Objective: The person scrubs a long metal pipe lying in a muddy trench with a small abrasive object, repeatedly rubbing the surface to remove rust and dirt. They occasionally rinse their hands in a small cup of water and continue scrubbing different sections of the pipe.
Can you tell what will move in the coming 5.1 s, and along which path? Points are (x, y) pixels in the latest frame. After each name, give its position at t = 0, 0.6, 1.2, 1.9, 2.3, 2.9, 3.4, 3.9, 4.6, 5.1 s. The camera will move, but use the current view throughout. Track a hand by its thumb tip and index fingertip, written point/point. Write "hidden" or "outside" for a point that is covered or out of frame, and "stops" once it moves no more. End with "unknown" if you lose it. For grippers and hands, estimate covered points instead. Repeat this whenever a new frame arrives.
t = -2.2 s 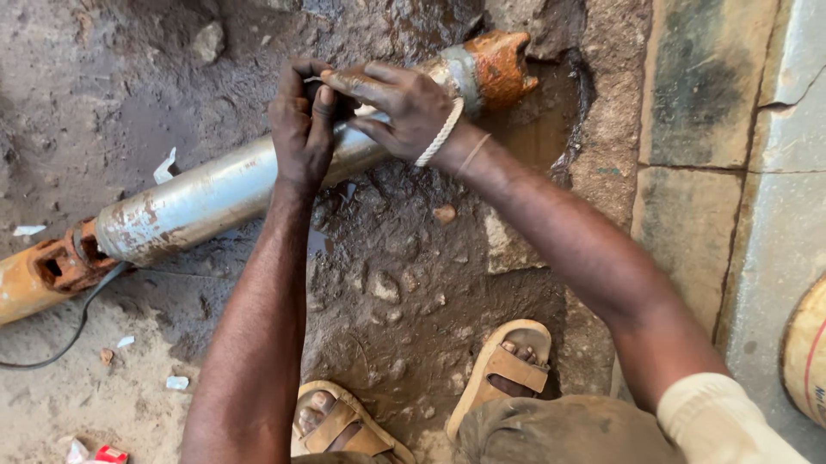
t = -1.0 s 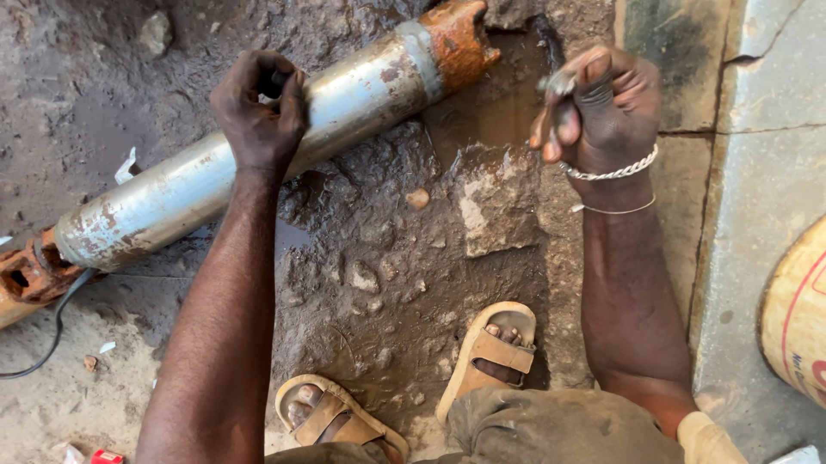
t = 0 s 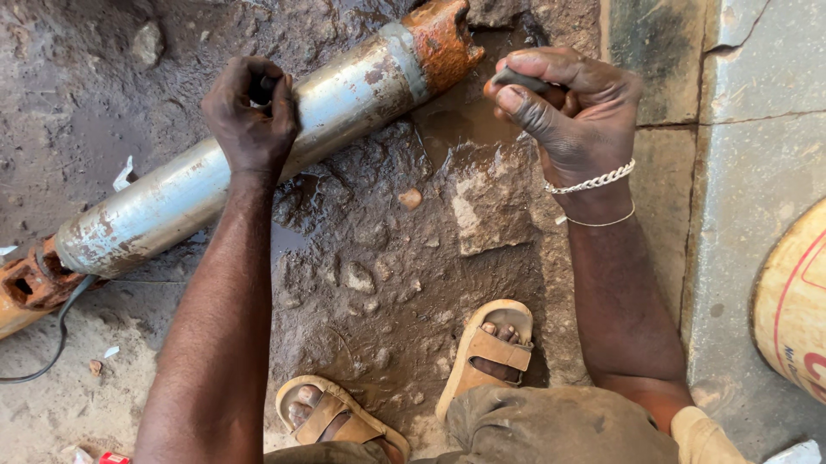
small grey putty piece: (519, 81) (505, 95) (478, 114) (466, 105) (479, 90) (442, 86) hidden hidden hidden hidden
left hand: (271, 69)/(275, 79) (274, 70)/(278, 79) (275, 70)/(279, 79) (276, 72)/(280, 80) (278, 72)/(280, 79) (284, 75)/(284, 81) stops
right hand: (511, 91)/(524, 66) (493, 92)/(496, 87) (482, 98)/(485, 93) (481, 107)/(486, 96) (492, 100)/(487, 87) (448, 83)/(441, 72) (421, 79)/(428, 71) (407, 51)/(431, 67) (400, 135)/(424, 48) (395, 120)/(409, 47)

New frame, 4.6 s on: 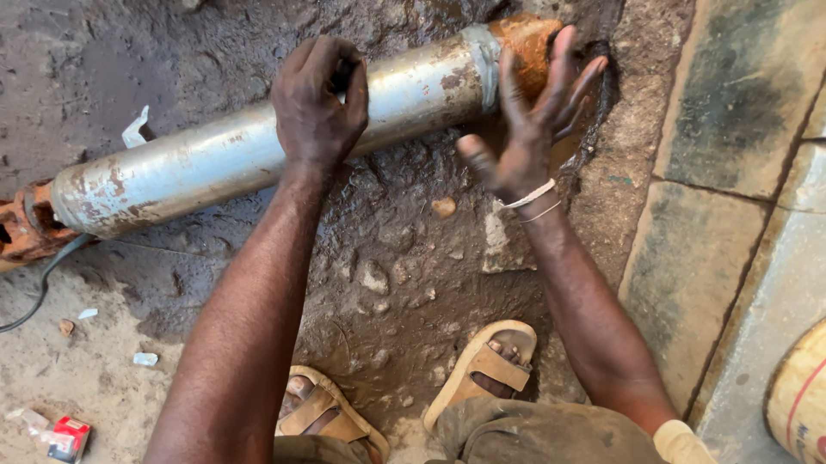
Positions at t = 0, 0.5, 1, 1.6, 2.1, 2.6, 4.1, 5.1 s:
right hand: (460, 146)/(509, 61) (454, 128)/(487, 53) (457, 130)/(505, 45) (475, 110)/(493, 49) (441, 124)/(485, 55) (454, 134)/(491, 52) (455, 132)/(490, 62) (456, 162)/(506, 75)

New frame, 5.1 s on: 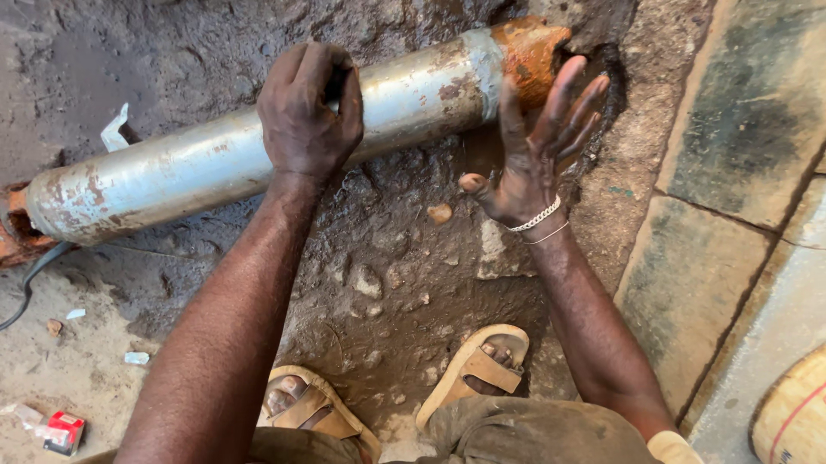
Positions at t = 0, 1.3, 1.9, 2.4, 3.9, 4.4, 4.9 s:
left hand: (347, 62)/(340, 64) (323, 69)/(329, 68) stops
right hand: (455, 177)/(512, 89) (460, 168)/(508, 106) (462, 147)/(506, 76) (446, 133)/(489, 53) (448, 171)/(496, 109) (440, 165)/(497, 91) (435, 157)/(487, 84)

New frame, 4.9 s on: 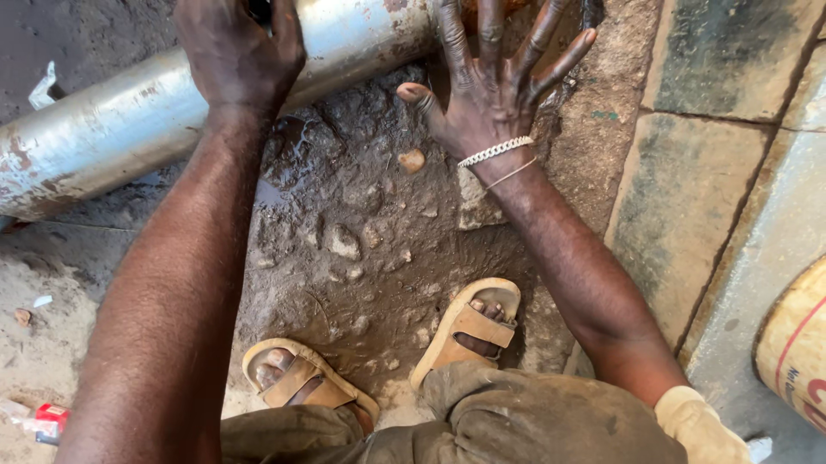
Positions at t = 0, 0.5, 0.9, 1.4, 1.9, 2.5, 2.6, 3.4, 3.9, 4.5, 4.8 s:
right hand: (399, 87)/(450, 2) (396, 90)/(440, 0) (395, 88)/outside (395, 67)/outside (395, 24)/outside (438, 48)/outside (430, 53)/outside (417, 72)/outside (379, 53)/outside (383, 95)/outside (416, 95)/outside

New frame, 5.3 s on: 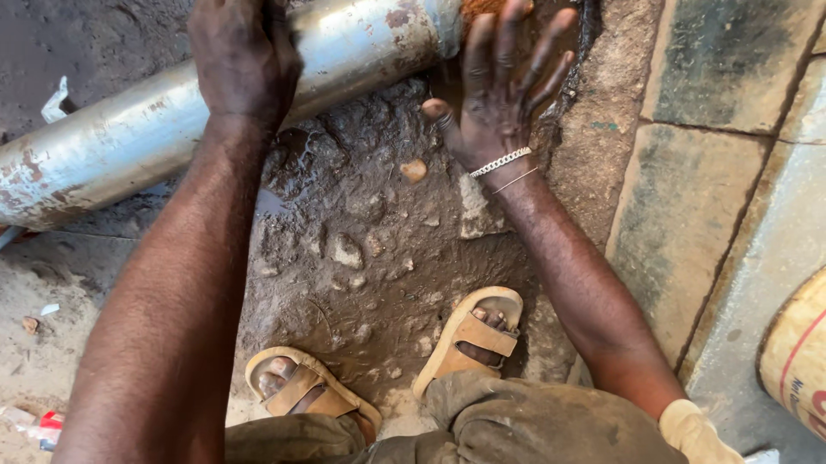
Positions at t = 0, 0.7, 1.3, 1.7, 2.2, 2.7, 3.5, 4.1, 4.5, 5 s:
long steel pipe with rusty ends: (178, 119) (185, 120) (178, 126) (171, 134) (171, 152) (161, 129) (155, 139) stops
left hand: outside (265, 10)/(267, 4) outside outside/(280, 6) (292, 13)/(286, 15) outside (288, 11)/outside (259, 25)/(271, 33) outside outside
right hand: (421, 102)/(476, 14) outside outside outside (522, 4)/(495, 11) outside (318, 94)/(303, 13) (311, 84)/(311, 66) (374, 157)/(369, 136) (474, 118)/(458, 120)

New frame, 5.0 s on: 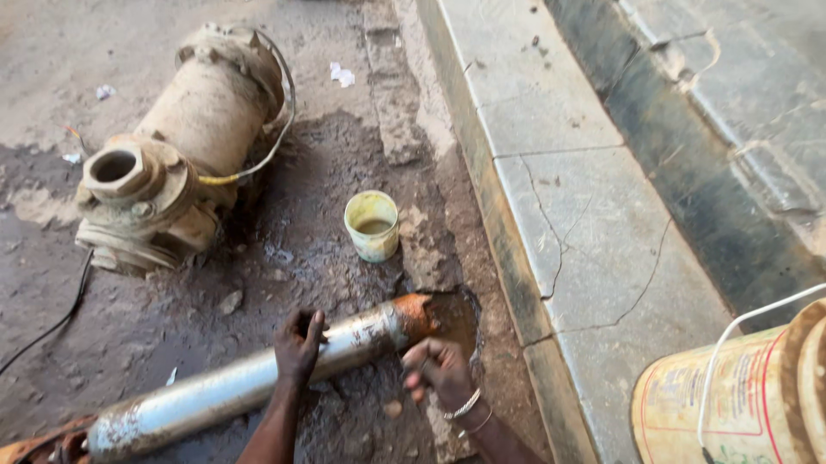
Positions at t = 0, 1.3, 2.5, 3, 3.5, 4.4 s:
long steel pipe with rusty ends: (245, 384) (245, 384) (233, 397) (239, 400) (232, 401) (244, 395)
small grey putty piece: hidden (429, 341) (400, 337) hidden hidden hidden
left hand: (321, 312)/(322, 315) (323, 324)/(320, 334) (310, 363)/(305, 363) (309, 366)/(307, 366) (307, 369)/(305, 368) (300, 363)/(304, 363)
right hand: (410, 352)/(405, 358) (433, 347)/(431, 334) (398, 357)/(405, 344) (396, 269)/(395, 269) (380, 295)/(372, 287) (408, 367)/(414, 313)

